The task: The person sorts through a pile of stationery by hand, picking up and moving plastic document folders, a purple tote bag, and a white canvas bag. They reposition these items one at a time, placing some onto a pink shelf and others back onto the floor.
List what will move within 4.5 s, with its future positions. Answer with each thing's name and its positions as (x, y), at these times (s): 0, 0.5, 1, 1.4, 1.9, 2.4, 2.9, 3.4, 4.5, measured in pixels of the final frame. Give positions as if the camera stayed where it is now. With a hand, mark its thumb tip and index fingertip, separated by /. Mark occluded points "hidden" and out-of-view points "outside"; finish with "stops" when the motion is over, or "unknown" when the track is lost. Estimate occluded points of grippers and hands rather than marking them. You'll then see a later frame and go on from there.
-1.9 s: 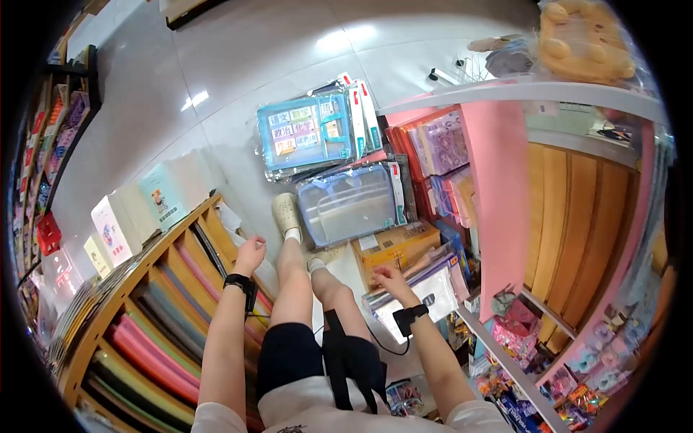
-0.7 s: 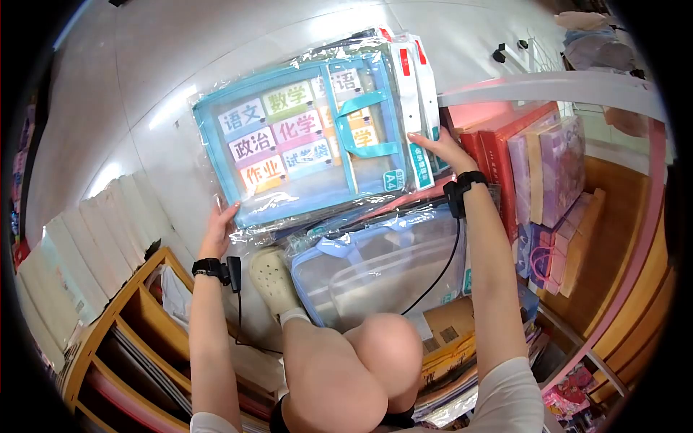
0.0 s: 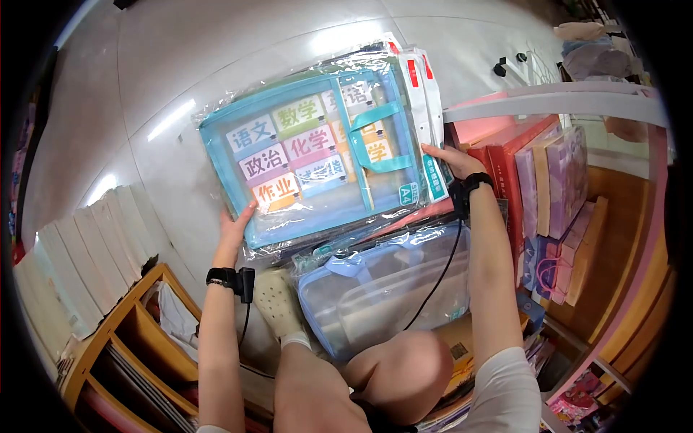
stack of packaged blue A4 document bags: (316, 155) (314, 151) (313, 151) (314, 154) (309, 155) (309, 153) (297, 174) (309, 168) (306, 156)
left hand: (254, 205)/(236, 197) (253, 202)/(250, 201) (247, 203)/(251, 202) (249, 202)/(254, 201) (249, 203)/(260, 204) (242, 200)/(255, 198) (204, 221)/(217, 217) (207, 224)/(223, 220) (216, 226)/(224, 224)
right hand: (424, 147)/(418, 149) (426, 144)/(421, 144) (424, 143)/(417, 150) (424, 142)/(419, 149) (424, 143)/(420, 153) (427, 133)/(425, 147) (414, 155)/(414, 172) (455, 155)/(418, 163) (408, 188)/(406, 156)

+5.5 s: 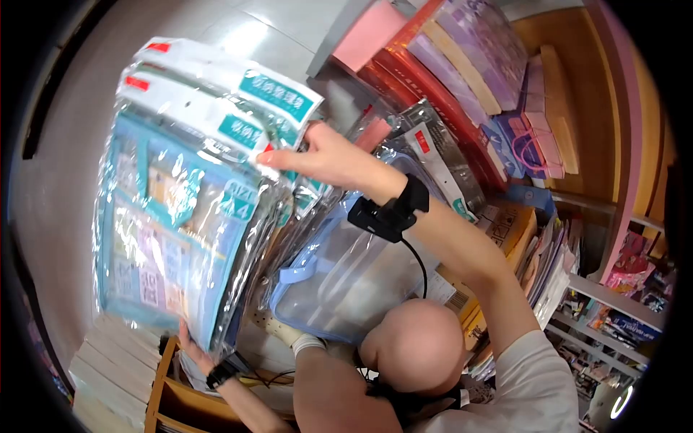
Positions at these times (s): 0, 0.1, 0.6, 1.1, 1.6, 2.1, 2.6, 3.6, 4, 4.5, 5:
stack of packaged blue A4 document bags: (179, 216) (169, 224) (124, 279) (174, 260) (177, 257) (179, 259) (185, 250) (170, 263) (169, 261) (181, 285) (181, 285)
clear document folders with green trim: hidden hidden (251, 117) (251, 117) (261, 90) (254, 81) (238, 84) (230, 113) (191, 94) hidden hidden
left hand: (179, 323)/(187, 310) (181, 343)/(188, 326) (180, 373)/(182, 353) (194, 340)/(200, 327) (196, 334)/(202, 323) (197, 333)/(201, 323) (196, 332)/(201, 324) (193, 338)/(197, 332) (191, 338)/(184, 335) (140, 326)/(90, 336) unknown
right hand: (266, 162)/(264, 141) (267, 184)/(259, 158) (216, 225)/(216, 196) (232, 218)/(228, 182) (296, 117)/(280, 94) (258, 114)/(267, 103) (225, 140)/(222, 154) (291, 110)/(322, 102) (254, 101)/(268, 89) unknown

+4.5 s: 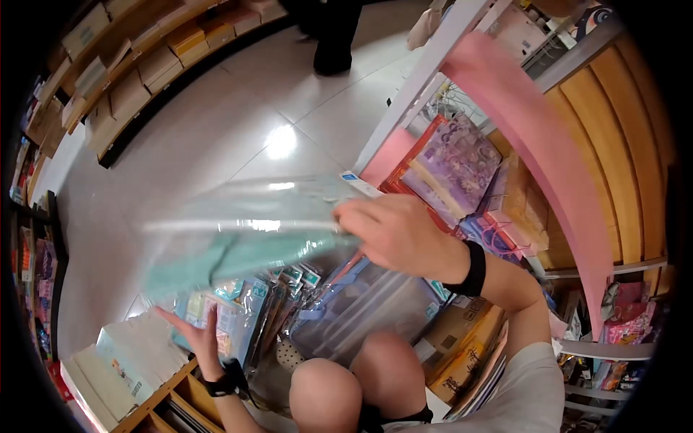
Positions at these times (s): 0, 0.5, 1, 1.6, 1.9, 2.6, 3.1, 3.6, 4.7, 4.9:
stack of packaged blue A4 document bags: (225, 314) (225, 314) (225, 314) (225, 314) (225, 314) (225, 314) (222, 299) (225, 294) (242, 306) (243, 305)
clear document folders with green trim: (254, 233) (387, 247) (495, 151) (537, 130) (525, 123) (527, 121) (515, 127) (515, 127) hidden hidden
left hand: (212, 312)/(166, 306) (246, 255)/(225, 206) (351, 156)/(322, 116) (482, 113)/(472, 130) (490, 111)/(476, 115) (474, 117)/(473, 119) (204, 335)/(191, 338) (232, 334)/(214, 356) (252, 286)/(258, 272) (260, 280)/(266, 272)
right hand: (359, 228)/(354, 220) (514, 238)/(530, 208) (544, 291)/(549, 256) (586, 170)/(576, 166) (578, 155)/(571, 150) (557, 210)/(580, 184) (361, 264)/(355, 243) (245, 247)/(254, 238) (284, 300)/(284, 295) (292, 263)/(296, 253)

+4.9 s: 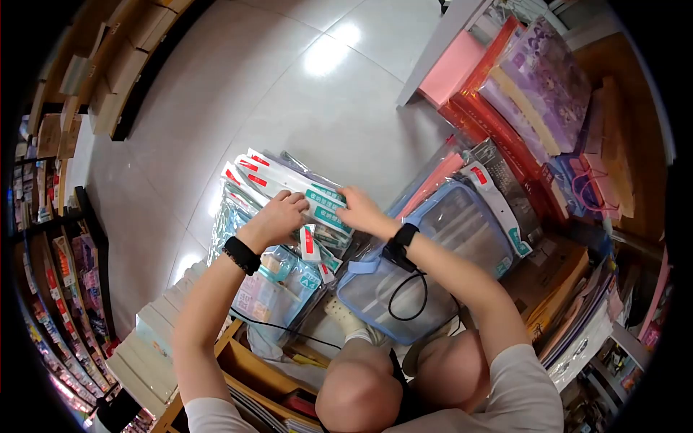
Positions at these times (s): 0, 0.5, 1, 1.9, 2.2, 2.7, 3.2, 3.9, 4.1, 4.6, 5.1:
stack of packaged blue A4 document bags: (281, 260) (272, 260) (277, 269) (250, 271) (256, 273) (260, 274) (235, 270) (241, 269) (247, 272) (253, 268) (253, 267)
bundle of bags with purple watermelon tote on top: (309, 175) (309, 175) (309, 175) (301, 203) (273, 220) (285, 226) (268, 241) (270, 234) (272, 232) (295, 228) (286, 226)
left hand: (293, 238)/(301, 225) (293, 238)/(298, 230) (291, 256)/(301, 243) (280, 289)/(280, 288) (290, 280)/(288, 283) (288, 289)/(292, 289) (282, 297)/(281, 298) (278, 291)/(276, 295) (278, 290)/(274, 297) (283, 286)/(281, 291) (278, 284)/(283, 281)
right hand: (335, 208)/(340, 193) (327, 224)/(336, 206) (340, 256)/(328, 246) (328, 222)/(338, 207) (309, 256)/(307, 246) (312, 236)/(319, 237) (317, 197)/(314, 183) (315, 250)/(312, 242) (307, 257)/(303, 251) (330, 260)/(328, 249) (302, 235)/(309, 230)

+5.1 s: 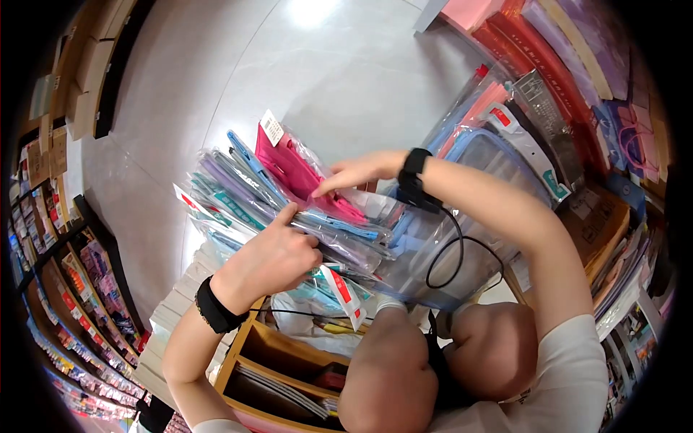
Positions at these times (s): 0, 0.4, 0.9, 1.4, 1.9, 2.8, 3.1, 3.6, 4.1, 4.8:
stack of packaged blue A4 document bags: (260, 251) (253, 245) (250, 243) (211, 271) (202, 290) (215, 295) (217, 307) (295, 335) stops
bundle of bags with purple watermelon tote on top: (292, 211) (307, 191) (303, 190) (307, 189) (314, 181) (309, 174) (341, 138) (509, 59) hidden hidden
left hand: (296, 268)/(302, 265) (300, 251)/(299, 256) (300, 262)/(299, 259) (290, 297)/(288, 294) (307, 265)/(307, 217) (317, 289)/(301, 250) (324, 265)/(310, 222) (321, 138)/(312, 129) (326, 164)/(354, 144) unknown
right hand: (318, 197)/(325, 187) (313, 180)/(314, 179) (309, 218)/(305, 209) (315, 200)/(317, 191) (317, 197)/(315, 189) (320, 184)/(323, 159) (393, 141)/(370, 109) unknown

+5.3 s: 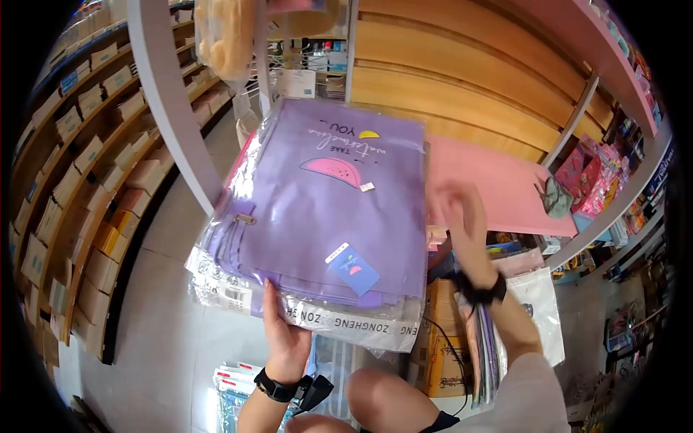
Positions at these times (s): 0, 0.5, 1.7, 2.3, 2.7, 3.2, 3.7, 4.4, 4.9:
stack of packaged blue A4 document bags: (238, 401) (238, 401) (238, 401) (238, 401) (238, 401) (247, 417) (250, 417) (253, 422) (250, 412)
bundle of bags with purple watermelon tote on top: (325, 211) (328, 209) (317, 167) (311, 168) (312, 188) (259, 246) hidden hidden hidden
left hand: (267, 284)/(287, 270) (266, 284)/(282, 261) (289, 236)/(286, 226) (289, 256)/(290, 250) (283, 311)/(286, 303) (267, 430)/(247, 431) outside outside outside
right hand: (441, 206)/(443, 189) (432, 262)/(421, 247) (407, 184)/(387, 179) (378, 191)/(374, 185) (377, 213)/(381, 199) (254, 364)/(248, 355) (241, 366)/(251, 372) (251, 392)/(252, 386) (250, 377)/(251, 370)

